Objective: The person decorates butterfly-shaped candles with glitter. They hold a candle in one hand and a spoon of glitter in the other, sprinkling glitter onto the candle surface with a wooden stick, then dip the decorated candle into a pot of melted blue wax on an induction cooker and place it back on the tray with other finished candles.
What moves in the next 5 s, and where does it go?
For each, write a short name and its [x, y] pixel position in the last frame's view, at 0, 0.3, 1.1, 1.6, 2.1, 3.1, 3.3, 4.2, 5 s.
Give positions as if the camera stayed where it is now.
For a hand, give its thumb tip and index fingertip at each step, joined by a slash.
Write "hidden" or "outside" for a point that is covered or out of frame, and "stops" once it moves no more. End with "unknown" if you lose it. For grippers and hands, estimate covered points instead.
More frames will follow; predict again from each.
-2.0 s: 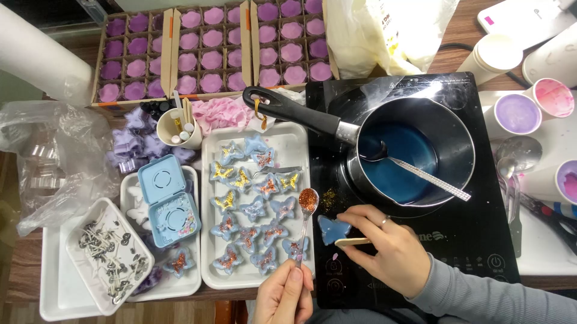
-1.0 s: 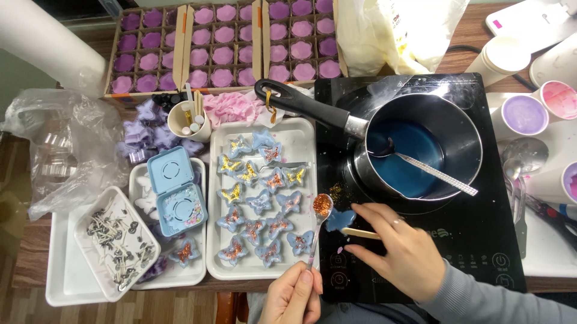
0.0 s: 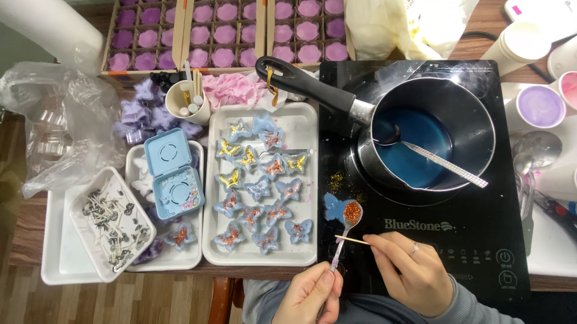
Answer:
flat wooden stick: [354, 240] [355, 243] [353, 242] [351, 244] [352, 246] [356, 244] [358, 243] [353, 248] [341, 246]
left hand: [329, 271]/[334, 293] [329, 273]/[333, 295] [329, 272]/[332, 293] [326, 272]/[328, 294] [327, 274]/[329, 295] [330, 270]/[330, 292] [331, 272]/[330, 293] [325, 276]/[327, 298] [321, 275]/[322, 296]

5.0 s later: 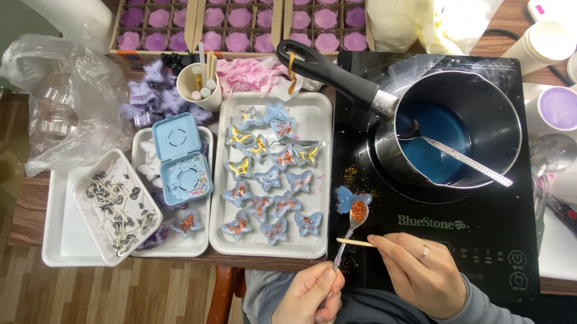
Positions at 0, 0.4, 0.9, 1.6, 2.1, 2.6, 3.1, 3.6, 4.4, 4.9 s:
small metal spoon with orange glitter: [351, 229] [347, 228] [355, 230] [358, 232] [361, 230] [364, 228] [361, 231] [348, 223] [339, 214] [335, 211]
flat wooden stick: [356, 242] [352, 240] [364, 243] [367, 244] [369, 242] [371, 239] [366, 243] [371, 233] [383, 203] [364, 198]
left hand: [333, 271]/[332, 292] [329, 268]/[330, 291] [335, 271]/[335, 292] [337, 273]/[337, 295] [341, 270]/[342, 292] [343, 263]/[345, 287] [340, 271]/[340, 293] [332, 262]/[336, 284] [326, 257]/[335, 279] [324, 254]/[331, 276]
right hand: [382, 248]/[375, 234] [379, 247]/[371, 233] [391, 250]/[383, 237] [394, 249]/[387, 237] [396, 247]/[389, 235] [398, 246]/[389, 232] [394, 249]/[386, 236] [397, 238]/[389, 225] [408, 212]/[402, 199] [408, 212]/[378, 189]

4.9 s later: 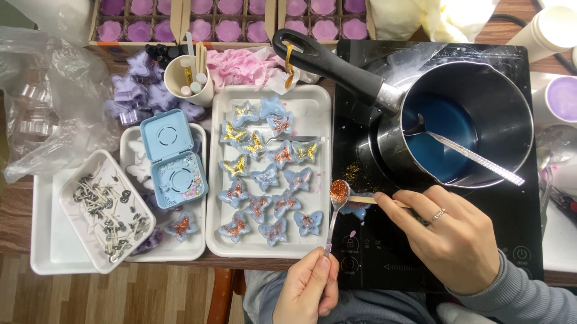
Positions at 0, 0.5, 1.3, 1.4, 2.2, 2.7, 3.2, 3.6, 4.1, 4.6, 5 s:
small metal spoon with orange glitter: [335, 212] [334, 211] [334, 212] [334, 211] [344, 213] [343, 210] [347, 211] [345, 209] [346, 210] stops
flat wooden stick: [366, 200] [366, 201] [366, 201] [368, 202] [375, 208] [375, 208] [371, 209] [374, 211] [372, 214] [371, 212] [375, 209]
left hand: [324, 256]/[332, 278] [323, 255]/[333, 276] [324, 255]/[333, 277] [324, 254]/[332, 276] [332, 254]/[339, 276] [333, 251]/[339, 273] [336, 250]/[340, 272] stops
right hand: [412, 214]/[381, 191] [409, 214]/[383, 193] [403, 217]/[382, 192] [405, 217]/[385, 194] [408, 213]/[396, 203] [413, 224]/[395, 201] [409, 226]/[388, 202] [415, 228]/[392, 205] [414, 233]/[392, 208] [407, 233]/[387, 215] [416, 231]/[394, 212]

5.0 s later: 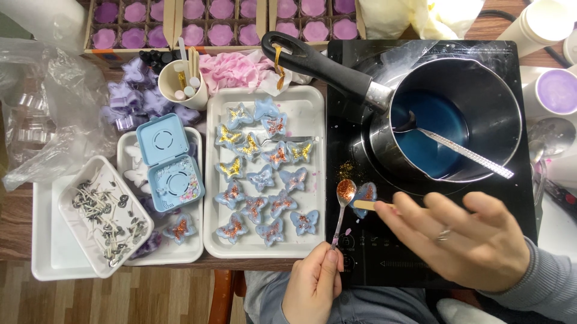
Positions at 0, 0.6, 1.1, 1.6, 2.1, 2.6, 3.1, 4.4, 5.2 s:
small metal spoon with orange glitter: [343, 210] [345, 209] [345, 208] [344, 208] [339, 205] [334, 204] [334, 204] [333, 215] [348, 229]
flat wooden stick: [367, 205] [367, 214] [371, 209] [391, 207] [380, 211] [362, 206] [358, 203] [393, 217] [367, 236]
blue butterfly candle: [363, 198] [363, 198] [363, 198] [363, 198] [366, 185] [351, 188] [349, 189] [347, 199] [347, 199]
left hand: [333, 249]/[338, 271] [334, 249]/[339, 270] [334, 248]/[340, 270] [335, 248]/[339, 270] [330, 245]/[335, 267] [326, 245]/[331, 266] [325, 245]/[331, 265] [321, 259]/[327, 280] [329, 272]/[335, 295]
right hand: [407, 225]/[385, 207] [398, 228]/[390, 215] [396, 221]/[393, 209] [405, 216]/[405, 209] [364, 206]/[383, 176] [349, 207]/[363, 176] [348, 203]/[358, 178] [405, 226]/[405, 214] [394, 241]/[387, 227]

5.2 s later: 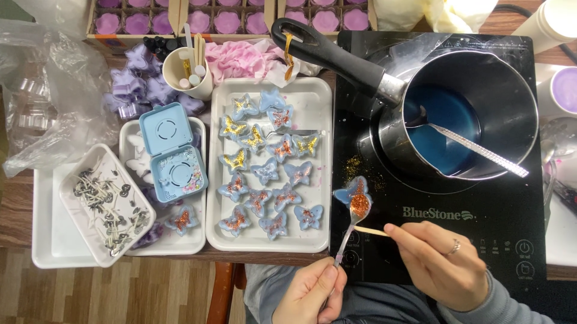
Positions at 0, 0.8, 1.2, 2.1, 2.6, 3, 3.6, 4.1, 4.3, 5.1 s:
flat wooden stick: [371, 231] [358, 225] [358, 226] [360, 229] [365, 232] [368, 231] [377, 237] stops
right hand: [399, 237]/[393, 223] [385, 235]/[376, 218] [385, 235]/[376, 219] [389, 238]/[380, 223] [395, 240]/[385, 225] [399, 239]/[390, 224] [405, 246]/[397, 230] [404, 246]/[396, 231] [404, 249]/[395, 234] [408, 246]/[397, 232]

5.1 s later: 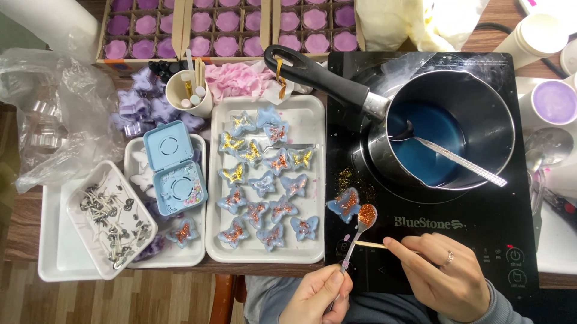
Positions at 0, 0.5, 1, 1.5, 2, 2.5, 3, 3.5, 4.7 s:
small metal spoon with orange glitter: [359, 232] [357, 232] [327, 220] [325, 219] [365, 242] [361, 229] [359, 230] [361, 232] [353, 238]
flat wooden stick: [372, 245] [372, 244] [393, 216] [397, 207] [392, 228] [375, 245] [367, 241] [370, 240] [357, 249]
left hand: [340, 272]/[343, 295] [337, 273]/[341, 294] [313, 263]/[316, 286] [307, 257]/[313, 276] [341, 281]/[343, 301] [341, 267]/[345, 290] [340, 268]/[345, 291] [341, 270]/[346, 292] [333, 280]/[338, 302]
right hand: [402, 252]/[391, 238] [403, 253]/[391, 238] [385, 228]/[383, 204] [406, 220]/[402, 203] [417, 234]/[404, 217] [409, 252]/[391, 234] [402, 250]/[382, 231] [403, 249]/[384, 230] [392, 254]/[371, 239]

